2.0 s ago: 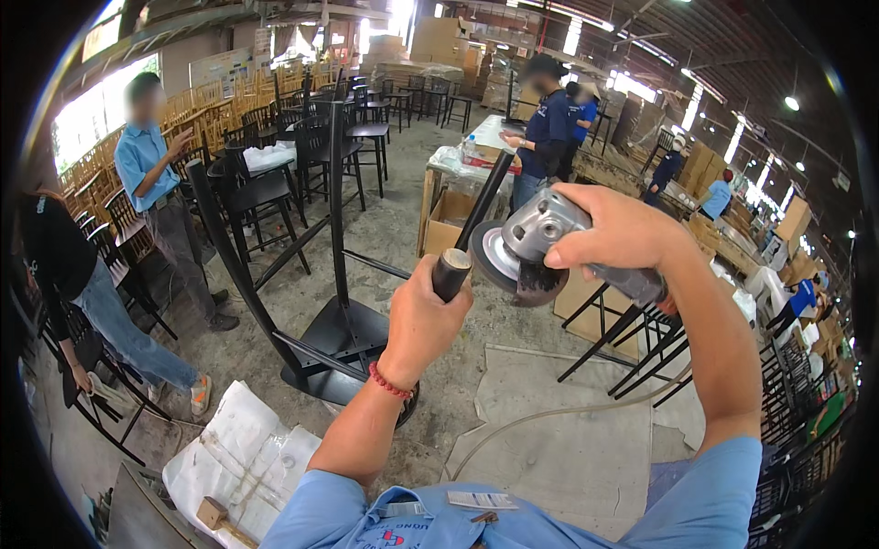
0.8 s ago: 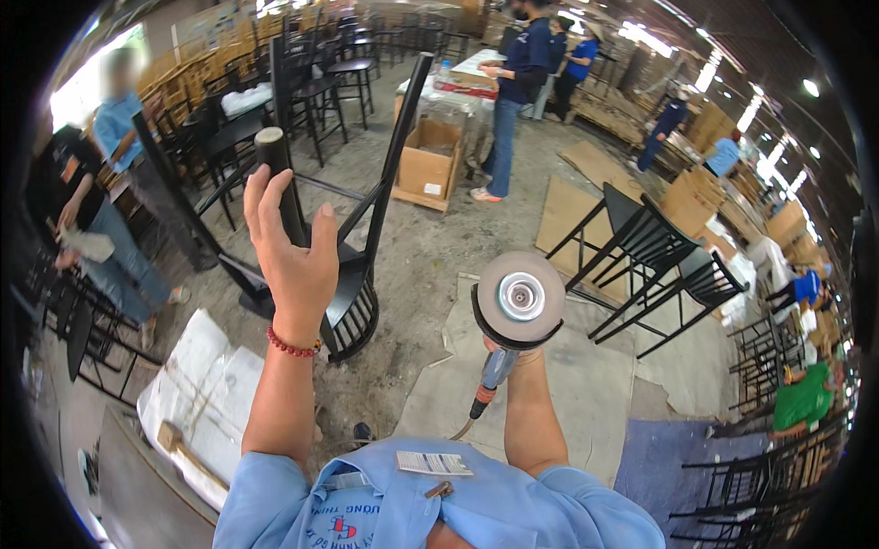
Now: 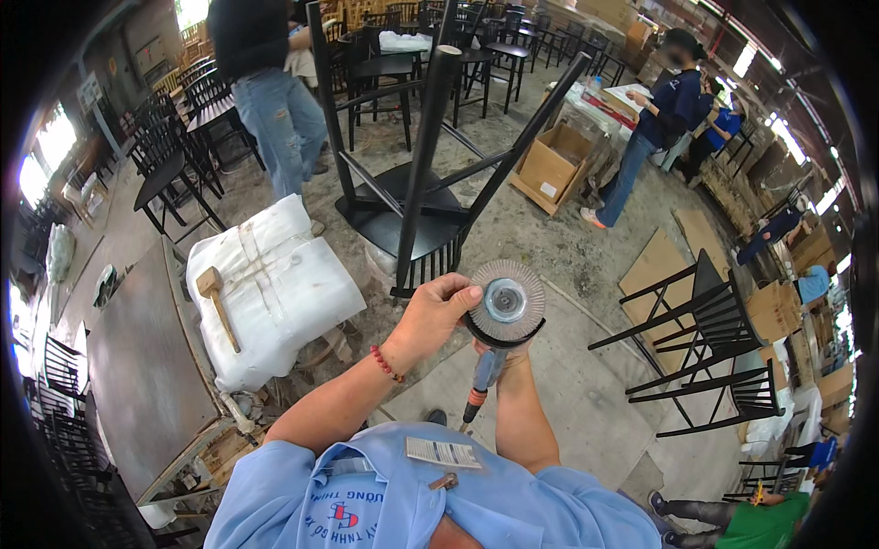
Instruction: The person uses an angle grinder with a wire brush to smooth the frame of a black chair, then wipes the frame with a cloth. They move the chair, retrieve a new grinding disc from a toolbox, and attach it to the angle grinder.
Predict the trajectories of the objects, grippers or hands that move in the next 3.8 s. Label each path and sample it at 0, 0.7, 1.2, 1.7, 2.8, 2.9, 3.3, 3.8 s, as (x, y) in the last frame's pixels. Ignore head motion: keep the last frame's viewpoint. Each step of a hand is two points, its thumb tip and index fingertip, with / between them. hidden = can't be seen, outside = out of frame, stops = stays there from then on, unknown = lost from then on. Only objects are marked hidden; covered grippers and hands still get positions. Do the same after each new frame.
grey angle grinder: (497, 332) (415, 331) (501, 308) (533, 280) (638, 176) (650, 172) (650, 83) (624, 63)
black slat-back bar chair: (405, 185) (405, 185) (405, 185) (405, 185) (430, 172) (444, 196) (425, 160) (427, 155)
left hand: (481, 287)/(482, 292) (380, 277)/(396, 279) (489, 252)/(495, 241) (486, 219)/(493, 212) (543, 73)/(527, 55) (556, 87)/(546, 70) (586, 87)/(576, 83) (587, 89)/(578, 86)
right hand: (527, 299)/(488, 297) (430, 338)/(409, 303) (498, 314)/(500, 286) (520, 291)/(537, 268) (633, 195)/(644, 166) (646, 187)/(655, 164) (649, 86)/(646, 82) (623, 63)/(624, 64)

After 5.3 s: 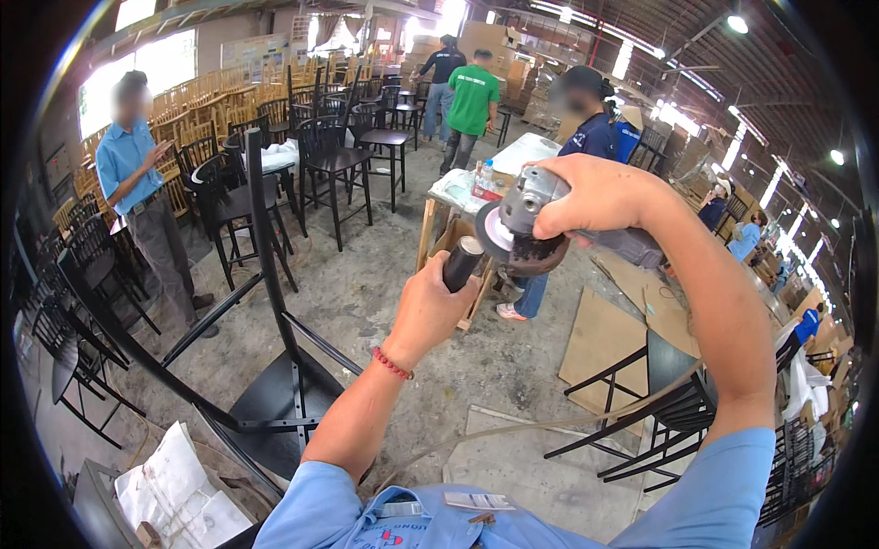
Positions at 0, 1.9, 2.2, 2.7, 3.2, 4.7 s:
grey angle grinder: (556, 220) (301, 101) (298, 99) stops
black slat-back bar chair: (286, 391) (228, 361) stops
left hand: (474, 281)/(458, 269) (270, 157)/(262, 163) (266, 153)/(258, 158) stops
right hand: (548, 232)/(535, 202) (284, 105)/(291, 107) (281, 106)/(287, 100) (277, 104)/(285, 98) (273, 102)/(280, 97) (271, 107)/(280, 103)

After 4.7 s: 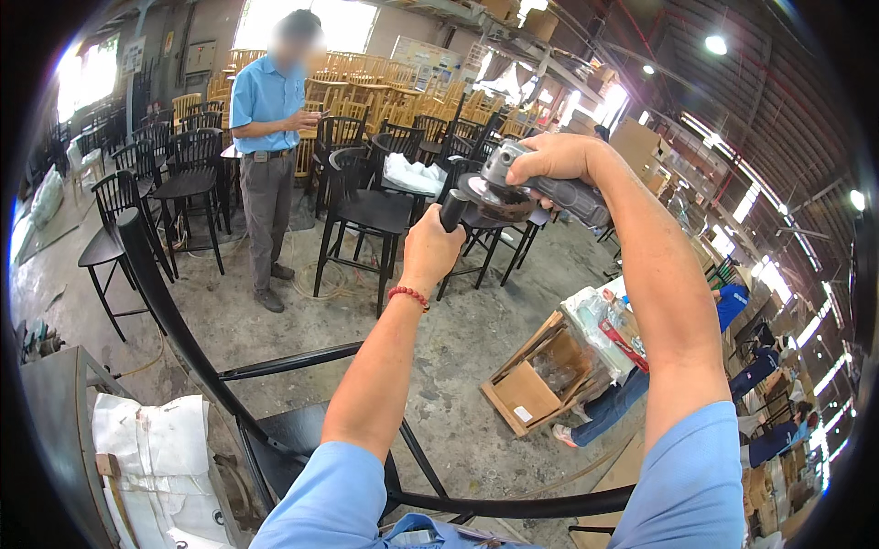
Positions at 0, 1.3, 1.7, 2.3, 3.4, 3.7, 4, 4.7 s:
grey angle grinder: (533, 185) (757, 543) hidden (194, 198) (207, 174) (211, 179) (198, 184) (195, 178)
black slat-back bar chair: (305, 432) (323, 432) (323, 432) (134, 485) (109, 471) stops

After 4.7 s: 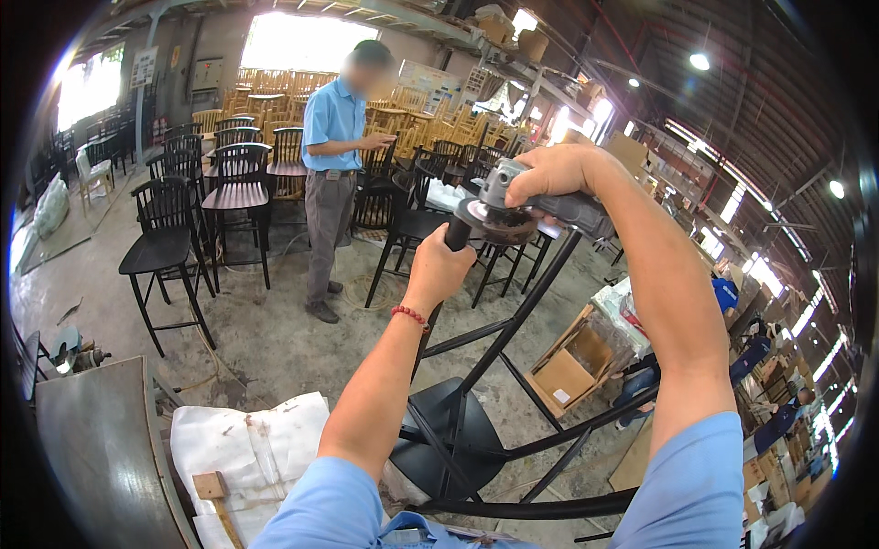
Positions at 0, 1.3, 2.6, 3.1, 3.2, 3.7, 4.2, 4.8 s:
grey angle grinder: (530, 202) (764, 363) (343, 532) (269, 508) stops
black slat-back bar chair: (456, 419) (512, 446) hidden hidden hidden hidden outside outside
plastic-wrapped applicator stick: hidden hidden outside outside outside outside (746, 457) (724, 428)
left hand: (472, 249)/(464, 245) (464, 257)/(449, 253) outside outside outside outside (654, 495)/(635, 453) (655, 481)/(644, 465)
right hand: (517, 205)/(517, 197) (765, 360)/(764, 337) (330, 512)/(331, 507) (270, 526)/(261, 509) outside outside (733, 477)/(724, 464) (708, 452)/(702, 435)

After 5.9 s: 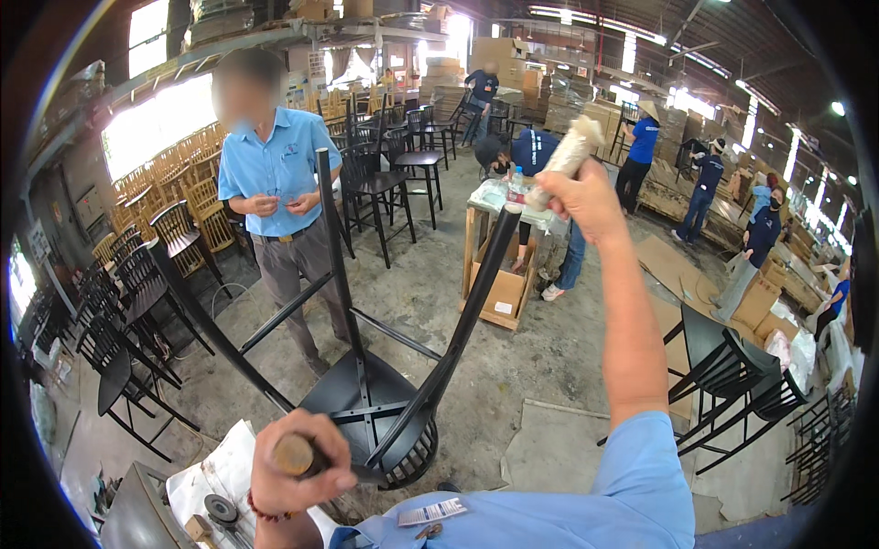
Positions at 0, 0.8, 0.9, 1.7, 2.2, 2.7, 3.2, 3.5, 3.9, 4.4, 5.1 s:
black slat-back bar chair: (364, 391) (353, 387) (351, 385) (342, 368) (342, 382) (339, 398) (344, 397) (342, 386) (356, 394) stops
plastic-wrapped applicator stick: (563, 162) (537, 163) (529, 151) (336, 110) (334, 120) (163, 179) (143, 201) (154, 176) (239, 436) outside outside
left hand: (354, 481)/(327, 454) (366, 492)/(336, 463) (369, 493)/(340, 464) (381, 497)/(356, 483) (385, 493)/(356, 478) (376, 480)/(360, 477) (388, 475)/(365, 465) (343, 495)/(341, 446) (235, 451)/(251, 441) outside outside
right hand: (542, 178)/(547, 177) (519, 176)/(527, 170) (505, 166)/(516, 158) (325, 124)/(338, 117) (325, 130)/(333, 125) (163, 201)/(167, 194) (138, 227)/(143, 216) (149, 215)/(150, 200) (239, 420)/(213, 431) (342, 369)/(339, 346) (473, 393)/(469, 378)

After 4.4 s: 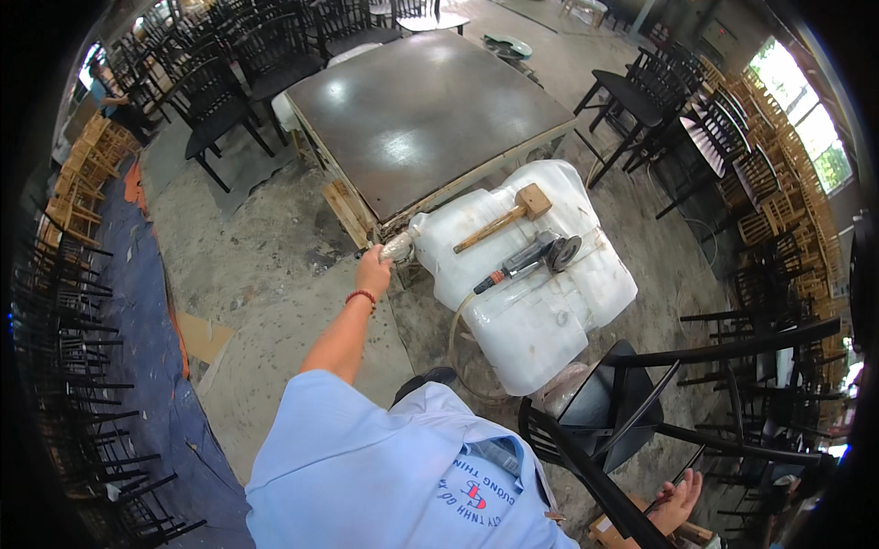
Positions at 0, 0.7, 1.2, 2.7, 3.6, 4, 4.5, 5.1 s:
black slat-back bar chair: (632, 408) (632, 408) (632, 408) outside (177, 531) outside outside outside
left hand: (391, 256)/(382, 244) (389, 253)/(365, 237) (528, 504)/(546, 496) unknown
right hand: (687, 478)/(701, 471) outside outside (224, 544)/(243, 540) (143, 468)/(149, 470) (139, 526)/(142, 527) outside unknown

